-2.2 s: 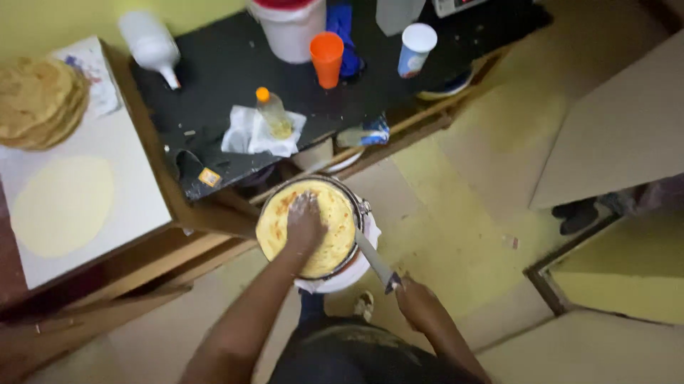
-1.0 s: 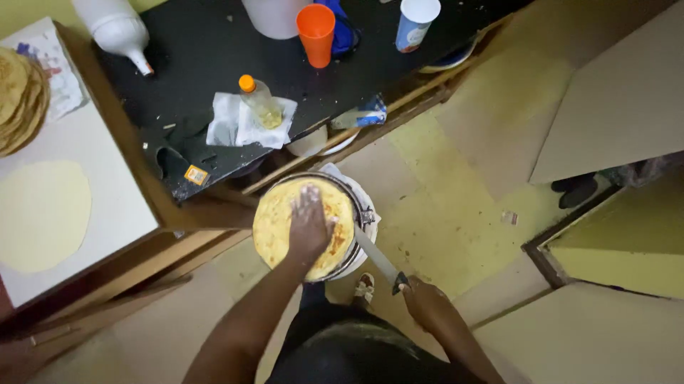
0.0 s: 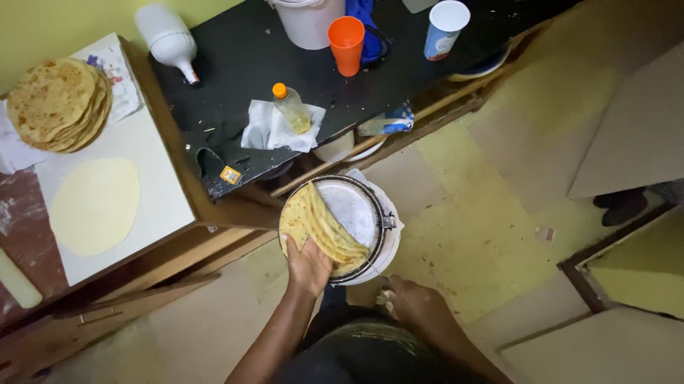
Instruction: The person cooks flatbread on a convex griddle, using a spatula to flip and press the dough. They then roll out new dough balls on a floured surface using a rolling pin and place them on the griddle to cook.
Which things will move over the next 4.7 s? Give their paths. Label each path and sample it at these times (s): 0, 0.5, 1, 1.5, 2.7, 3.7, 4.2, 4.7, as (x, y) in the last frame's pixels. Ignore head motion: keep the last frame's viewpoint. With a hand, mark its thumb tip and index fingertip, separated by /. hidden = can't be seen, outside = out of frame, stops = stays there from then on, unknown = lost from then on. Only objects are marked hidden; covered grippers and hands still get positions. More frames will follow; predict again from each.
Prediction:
black-handled knife: (376, 274) (402, 257) (403, 258) (402, 266) (346, 261) (345, 245) (411, 235) (411, 221)
left hand: (286, 233)/(319, 219) (352, 240)/(344, 202) (365, 228)/(356, 198) (349, 245)/(349, 218) (348, 330)/(357, 307) (295, 312)/(302, 300) (350, 212)/(322, 195) (363, 228)/(341, 198)
right hand: (385, 300)/(390, 287) (419, 277)/(421, 288) (420, 279)/(416, 284) (421, 280)/(420, 280) (350, 287)/(349, 286) (358, 268)/(350, 267) (432, 247)/(437, 258) (430, 224)/(431, 228)

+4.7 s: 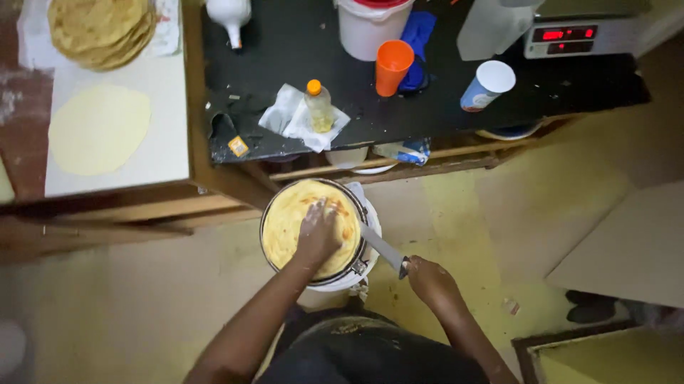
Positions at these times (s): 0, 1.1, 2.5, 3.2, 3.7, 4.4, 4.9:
black-handled knife: (391, 255) (391, 253) (392, 257) (366, 286) (374, 276) (379, 264) (381, 263)
left hand: (344, 244)/(334, 208) (336, 225)/(317, 198) (282, 277)/(286, 276) (219, 308)/(221, 316) (336, 228)/(312, 202) (340, 220)/(318, 191) (341, 229)/(326, 197)
right hand: (407, 266)/(407, 269) (408, 264)/(412, 269) (405, 267)/(406, 276) (375, 300)/(371, 312) (384, 286)/(384, 299) (393, 279)/(398, 288) (395, 274)/(396, 275)

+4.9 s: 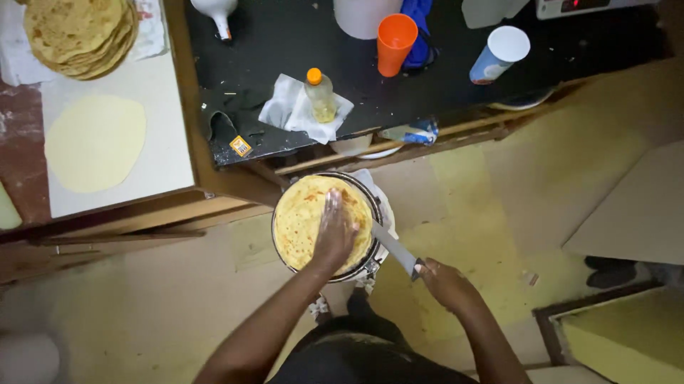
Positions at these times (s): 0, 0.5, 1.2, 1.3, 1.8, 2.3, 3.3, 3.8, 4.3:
browned flatbread bundle: (323, 226) (310, 240) (322, 227) (322, 227) (319, 233) (312, 229) (304, 229) (315, 226) (317, 235)
black-handled knife: (403, 255) (347, 271) (406, 264) (382, 257) (261, 249) (226, 260) (222, 238) (378, 247) (404, 241)
left hand: (358, 224)/(339, 193) (260, 251)/(304, 228) (374, 289)/(377, 297) (380, 292)/(378, 298) (280, 284)/(281, 288) (202, 289)/(215, 281) (207, 272)/(220, 267) (317, 253)/(313, 230) (352, 227)/(336, 201)
right hand: (419, 266)/(419, 265) (373, 301)/(378, 296) (414, 279)/(407, 284) (394, 273)/(381, 276) (309, 249)/(321, 221) (285, 237)/(303, 202) (274, 224)/(285, 203) (387, 263)/(389, 276) (424, 249)/(422, 260)

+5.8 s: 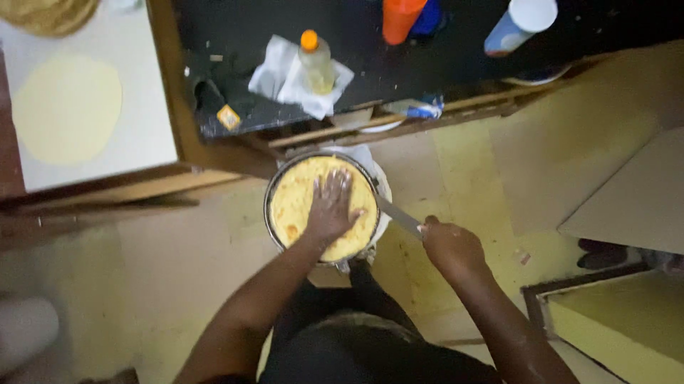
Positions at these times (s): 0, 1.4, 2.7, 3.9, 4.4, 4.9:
browned flatbread bundle: (323, 208) (313, 221) (313, 224) outside stops
black-handled knife: (409, 224) (409, 250) (351, 256) outside (23, 52) (209, 260)
left hand: (361, 219)/(347, 184) (300, 288)/(301, 287) (316, 221)/(309, 225) outside outside/(7, 82) (40, 153)/(79, 156)
right hand: (428, 224)/(426, 252) (429, 254)/(434, 267) (375, 250)/(372, 264) (37, 18)/(36, 10) (88, 100)/(103, 101) (228, 285)/(241, 272)

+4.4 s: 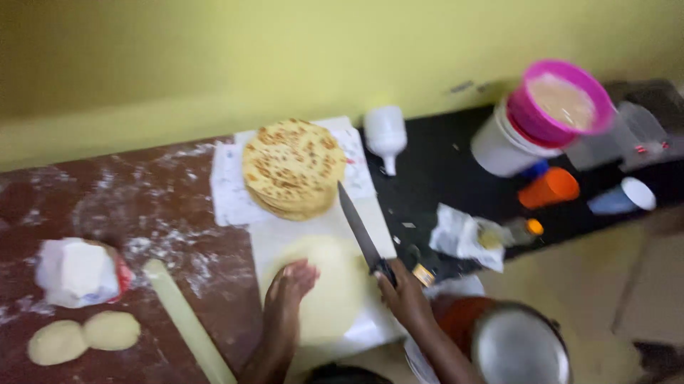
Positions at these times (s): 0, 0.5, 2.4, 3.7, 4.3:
black-handled knife: (369, 247) outside (443, 243) stops
rolled raw dough sheet: (315, 288) (315, 288) (315, 288) (328, 287) (335, 289)
pale rolling pin: (190, 325) (190, 325) (270, 288) (326, 299) (327, 317)
left hand: (288, 273)/(301, 262) (397, 342)/(402, 335) (261, 339)/(264, 311) (328, 291)/(335, 284) (295, 350)/(297, 327)
right hand: (379, 276)/(382, 273) outside (305, 345)/(301, 328) (314, 350)/(322, 339) (315, 358)/(314, 353)

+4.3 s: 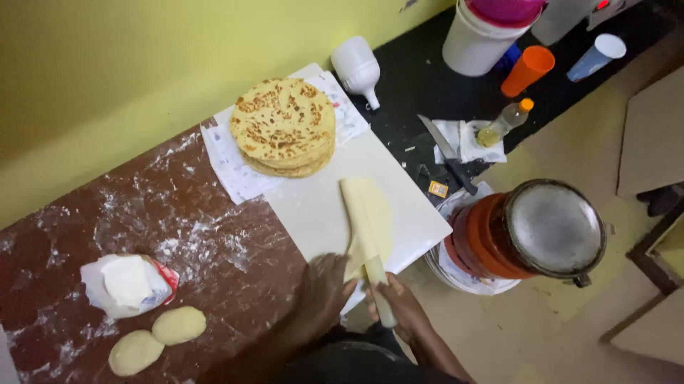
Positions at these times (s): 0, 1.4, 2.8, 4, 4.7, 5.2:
rolled raw dough sheet: (368, 222) (469, 223) (565, 228) (568, 225) (560, 225) (559, 222)
pale rolling pin: (368, 253) (487, 255) (537, 234) (374, 220) (367, 217) (367, 217)
left hand: (354, 282)/(348, 262) (397, 294)/(401, 293) (486, 270)/(479, 260) (379, 228)/(359, 212) (378, 227)/(350, 216) (393, 229)/(366, 217)
right hand: (374, 283)/(370, 281) (499, 290)/(462, 291) (510, 279)/(523, 279) (551, 240)/(550, 241) (542, 228)/(533, 213) (534, 250)/(538, 228)

